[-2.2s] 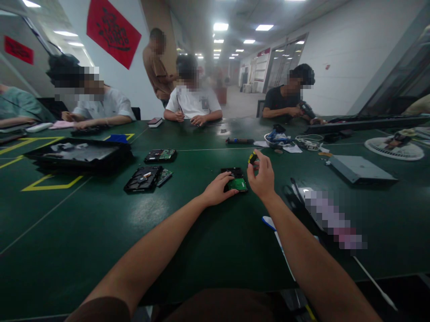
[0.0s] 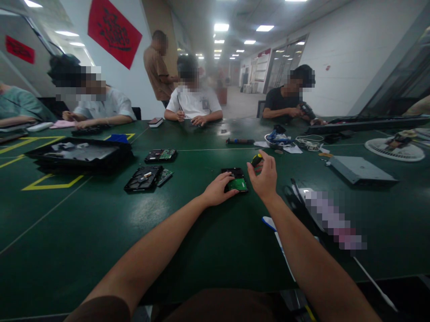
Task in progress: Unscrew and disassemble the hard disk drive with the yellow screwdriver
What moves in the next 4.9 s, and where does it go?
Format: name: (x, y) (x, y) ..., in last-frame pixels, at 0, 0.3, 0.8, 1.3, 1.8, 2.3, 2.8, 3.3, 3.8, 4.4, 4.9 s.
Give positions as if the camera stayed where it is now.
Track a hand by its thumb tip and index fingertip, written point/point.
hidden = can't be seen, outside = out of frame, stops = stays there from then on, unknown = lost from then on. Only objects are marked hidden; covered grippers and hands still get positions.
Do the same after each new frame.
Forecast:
yellow and black screwdriver: (256, 162) (263, 165) (258, 171) (257, 173) (256, 174) (255, 174) (243, 177) (242, 178) (241, 178) (251, 173) (252, 180)
left hand: (238, 192)/(236, 178) (238, 192)/(236, 179) (214, 175)/(214, 170) (217, 177)/(220, 175) (214, 177)/(217, 176) (214, 177)/(215, 178) (233, 171)/(232, 174) (233, 170)/(233, 173) (232, 171)/(232, 174) (234, 173)/(235, 174) (234, 188)/(232, 177)
right hand: (251, 165)/(259, 149) (259, 165)/(264, 153) (255, 171)/(256, 169) (253, 173)/(255, 171) (253, 174)/(253, 171) (251, 175)/(248, 172) (233, 175)/(233, 174) (233, 174)/(233, 174) (234, 175)/(233, 175) (246, 172)/(245, 172) (248, 186)/(246, 186)

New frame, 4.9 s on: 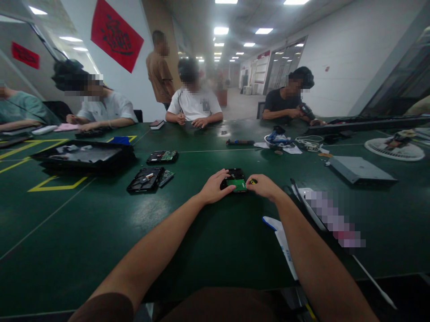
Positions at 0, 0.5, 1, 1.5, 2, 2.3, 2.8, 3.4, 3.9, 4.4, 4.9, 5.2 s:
yellow and black screwdriver: (253, 181) (253, 181) (252, 181) (253, 182) (252, 181) (262, 169) (261, 166) (259, 166) (261, 165) (257, 168) stops
black hard disk drive with green circuit board: (234, 181) (234, 181) (234, 181) (234, 181) (234, 181) (235, 183) (235, 189) (234, 191) (234, 197) (230, 196) stops
left hand: (235, 188)/(233, 178) (236, 194)/(235, 180) (235, 194)/(235, 180) (236, 193)/(235, 179) (236, 193)/(234, 179) (240, 195)/(235, 178) (234, 205)/(233, 176) (234, 209)/(228, 182) (233, 223)/(230, 192) (212, 213)/(226, 187) (228, 210)/(235, 179) (223, 210)/(231, 180)
right hand: (248, 186)/(247, 186) (248, 187)/(247, 187) (248, 186)/(247, 186) (248, 186)/(247, 187) (248, 184)/(247, 185) (258, 170)/(257, 167) (254, 163)/(257, 156) (253, 164)/(256, 157) (254, 163)/(259, 160) (250, 165)/(252, 157) stops

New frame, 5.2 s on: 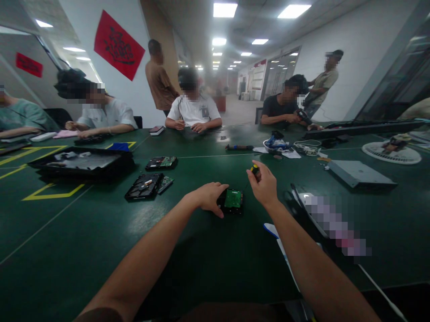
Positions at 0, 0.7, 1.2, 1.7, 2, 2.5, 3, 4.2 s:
yellow and black screwdriver: (256, 172) (240, 177) (215, 196) (218, 202) (223, 205) (229, 206) (214, 169) (226, 166)
black hard disk drive with green circuit board: (229, 200) (231, 204) (230, 202) (230, 202) (233, 204) (239, 207) stops
left hand: (223, 217)/(230, 186) (233, 184)/(235, 173) (213, 200)/(215, 193) (216, 216)/(215, 203) (222, 221)/(216, 210) (233, 224)/(225, 212) (227, 175)/(223, 173) (233, 171)/(231, 160)
right hand: (250, 171)/(252, 162) (231, 180)/(235, 174) (239, 187)/(239, 188) (234, 189)/(237, 189) (233, 189)/(234, 188) (232, 192)/(233, 188) (231, 192)/(233, 188) (230, 197)/(233, 189)

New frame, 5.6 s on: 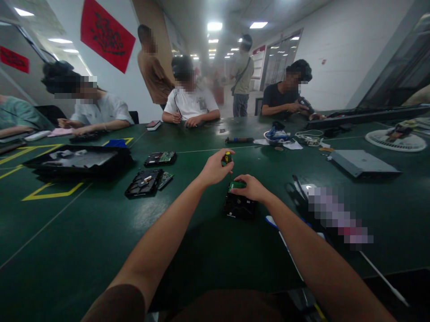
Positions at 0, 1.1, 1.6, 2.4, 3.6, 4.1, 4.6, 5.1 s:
left hand: (233, 163)/(235, 154) (233, 154)/(235, 157) (235, 156)/(236, 158) (235, 154)/(237, 160) (234, 157)/(236, 160) (237, 155)/(236, 159) (240, 157)/(230, 161) (236, 152)/(235, 159)

